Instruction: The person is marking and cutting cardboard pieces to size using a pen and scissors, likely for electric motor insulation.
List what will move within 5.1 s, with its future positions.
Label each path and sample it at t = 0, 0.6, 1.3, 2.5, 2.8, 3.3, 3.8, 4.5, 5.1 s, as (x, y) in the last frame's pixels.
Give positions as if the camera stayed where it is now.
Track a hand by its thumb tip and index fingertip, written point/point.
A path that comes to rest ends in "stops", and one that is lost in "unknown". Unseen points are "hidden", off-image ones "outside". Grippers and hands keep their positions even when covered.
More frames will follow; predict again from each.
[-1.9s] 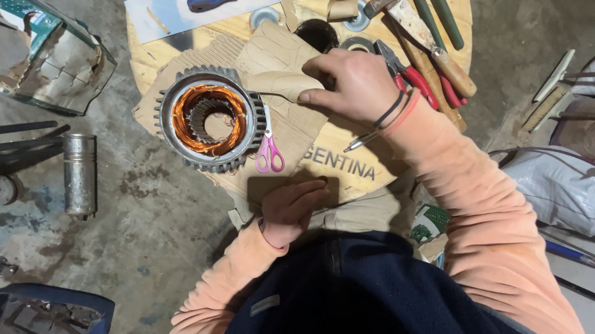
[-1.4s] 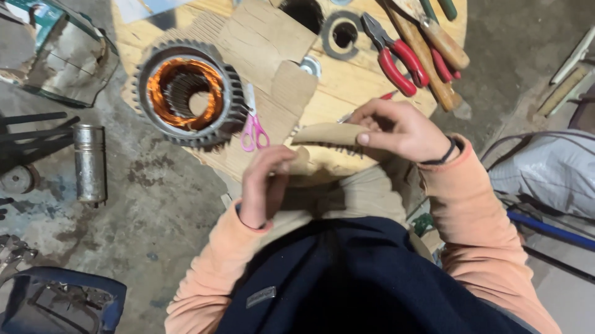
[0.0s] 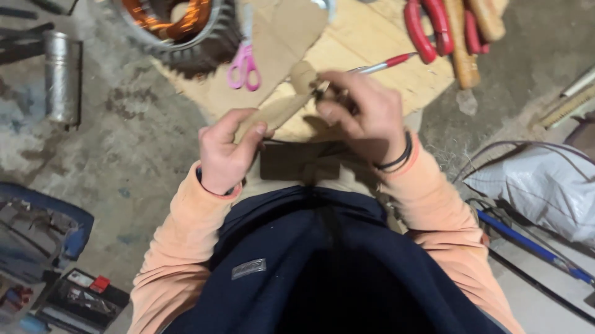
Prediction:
marked brown cardboard piece: (271, 116) (217, 104) (226, 98) (241, 95) (262, 93) (288, 98) (292, 112) (293, 118) (283, 132)
pink-handled scissors: (245, 56) (245, 56) (239, 57) (277, 109) (294, 143) (289, 158) (291, 156) (293, 158) (293, 168)
left hand: (261, 124)/(260, 112) (210, 122)/(218, 102) (223, 122)/(219, 103) (227, 118)/(233, 113) (248, 116)/(254, 112) (267, 118)/(272, 108) (272, 127)/(274, 133) (277, 138)/(268, 138) (279, 145)/(268, 145)
right hand: (321, 103)/(324, 74) (300, 78)/(300, 61) (265, 88)/(261, 60) (298, 118)/(302, 106) (316, 149)/(308, 140) (296, 177)/(288, 147) (295, 171)/(287, 143) (295, 171)/(301, 159) (299, 188)/(296, 163)

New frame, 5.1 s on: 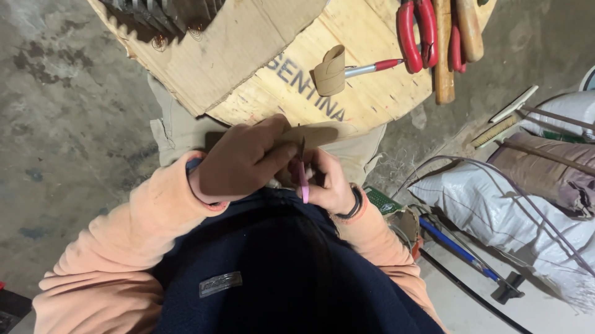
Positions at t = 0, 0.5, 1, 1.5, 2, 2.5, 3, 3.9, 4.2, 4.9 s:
marked brown cardboard piece: (307, 136) (301, 137) (403, 54) stops
pink-handled scissors: (302, 173) (301, 166) (298, 160) (305, 159) hidden hidden hidden hidden hidden hidden
green and brown scrap box with wires: (395, 218) (395, 218) (395, 218) (395, 218) (395, 218) (395, 218) (357, 176) (384, 163) (385, 130) (425, 126)
brown cardboard scrap: hidden hidden (268, 127) (292, 145) (311, 160) (336, 179) hidden hidden hidden hidden
left hand: (292, 148)/(279, 147) (292, 151)/(283, 149) (276, 137)/(268, 138) (268, 169)/(270, 162) (309, 165)/(312, 159) (326, 182)/(326, 172) (325, 162)/(331, 155) (373, 169)/(409, 139) (351, 191)/(378, 164) (301, 178)/(307, 160)
right hand: (298, 192)/(295, 166) (298, 192)/(294, 167) (298, 184)/(296, 176) (303, 162)/(303, 157) (310, 181)/(313, 169) (345, 185)/(350, 183) (348, 191)/(345, 191) (345, 159)/(347, 163) (346, 158)/(349, 158) (385, 163)/(388, 162)

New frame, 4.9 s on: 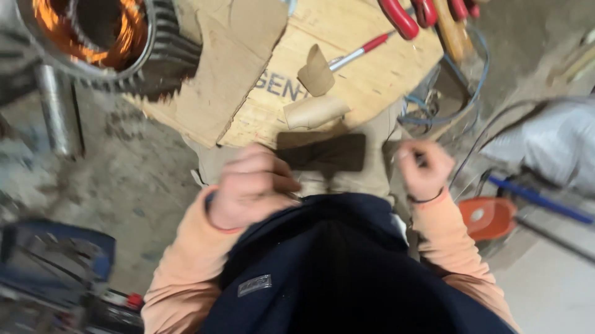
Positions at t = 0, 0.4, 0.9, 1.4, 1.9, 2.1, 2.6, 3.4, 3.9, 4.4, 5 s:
marked brown cardboard piece: (316, 111) (316, 111) (316, 111) (318, 111) (292, 124) (282, 128) (274, 132) (283, 133) (288, 136) (288, 140) (288, 146)
pink-handled scissors: hidden hidden (332, 196) (356, 162) (337, 164) (328, 167) (326, 156) (332, 156) (333, 158) (335, 158) (340, 156)
left hand: (295, 202)/(295, 187) (337, 227)/(352, 209) (337, 175)/(334, 153) (308, 126)/(293, 94) (298, 141)/(302, 130) (290, 144)/(296, 131) (285, 132)/(287, 129) (301, 137)/(291, 111) (306, 141)/(294, 119) (307, 147)/(298, 124) (310, 154)/(302, 114)
right hand: (403, 148)/(406, 145) (325, 209)/(323, 195) (329, 203)/(309, 196) (352, 180)/(336, 171) (340, 181)/(337, 162) (335, 184)/(327, 165) (332, 171)/(327, 157) (330, 172)/(319, 160) (332, 175)/(316, 156) (337, 177)/(324, 163) (342, 176)/(327, 164)

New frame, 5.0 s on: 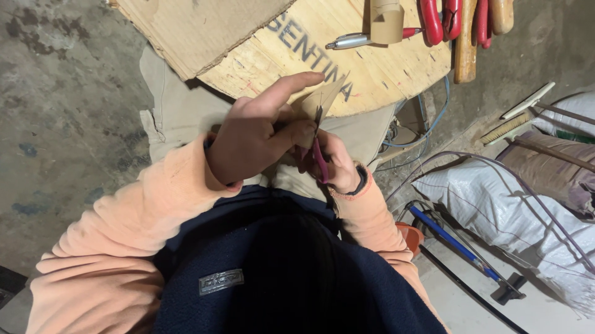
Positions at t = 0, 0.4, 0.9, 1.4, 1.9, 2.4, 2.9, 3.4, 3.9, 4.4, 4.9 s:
pink-handled scissors: (317, 147) (314, 148) (316, 152) (319, 154) (317, 155) (315, 153) (313, 154) (312, 154) (311, 153) (308, 153) (305, 156)
left hand: (305, 129)/(319, 79) (303, 131)/(315, 78) (304, 132)/(314, 77) (308, 134)/(316, 75) (309, 133)/(311, 72) (313, 136)/(302, 69) (315, 137)/(298, 70) (312, 138)/(296, 71) (311, 138)/(298, 71) (311, 137)/(299, 72) (300, 101)/(302, 87)
right hand: (314, 168)/(298, 151) (312, 168)/(298, 155) (312, 168)/(294, 152) (319, 169)/(292, 144) (315, 169)/(292, 141) (315, 172)/(292, 141) (310, 169)/(293, 144) (307, 168)/(290, 145) (305, 166)/(291, 146) (301, 164)/(288, 143) (299, 162)/(292, 151)

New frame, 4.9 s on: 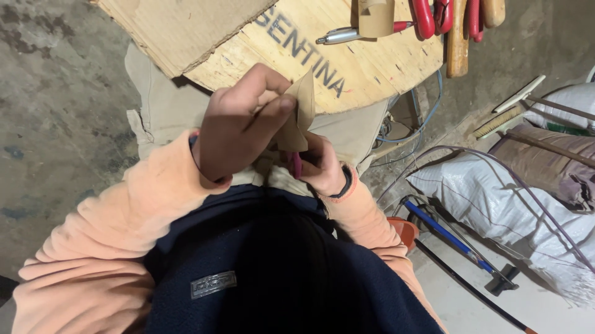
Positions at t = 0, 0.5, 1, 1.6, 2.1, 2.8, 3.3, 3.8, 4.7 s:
marked brown cardboard piece: (299, 104) (298, 110) (299, 111) (301, 107) (311, 97) (286, 88) (295, 109) stops
pink-handled scissors: (297, 156) (306, 167) (301, 170) (297, 168) (318, 144) (359, 95) (303, 132) stops
left hand: (289, 101)/(291, 87) (292, 111)/(286, 115) (295, 111)/(287, 117) (297, 113)/(292, 116) (307, 104)/(303, 107) (276, 105)/(285, 95) (293, 104)/(289, 110) (295, 108)/(291, 110) (294, 112)/(291, 112)
right hand: (291, 162)/(284, 151) (298, 171)/(280, 143) (300, 173)/(281, 145) (299, 172)/(284, 140) (297, 143)/(283, 129) (362, 124)/(325, 102) (321, 157)/(289, 110) (288, 148)/(281, 117) (290, 154)/(285, 129)

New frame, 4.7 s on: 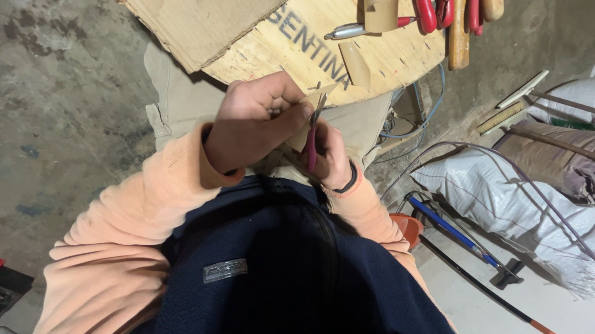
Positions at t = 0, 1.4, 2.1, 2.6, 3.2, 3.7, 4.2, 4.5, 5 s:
marked brown cardboard piece: (307, 113) (296, 113) (284, 118) (292, 89) (287, 70) (292, 80) stops
pink-handled scissors: (312, 134) (300, 127) (332, 125) (339, 119) (304, 131) (307, 126) stops
left hand: (307, 112)/(305, 112) (299, 106)/(294, 111) (290, 133)/(290, 118) (302, 108)/(312, 100) (300, 90)/(306, 89) (303, 93)/(305, 93) stops
right hand: (301, 152)/(296, 129) (291, 142)/(284, 128) (315, 119)/(323, 99) (337, 106)/(326, 101) (291, 152)/(292, 126) (297, 146)/(300, 133) (299, 143)/(298, 128) (299, 138)/(296, 127) (299, 143)/(296, 131)

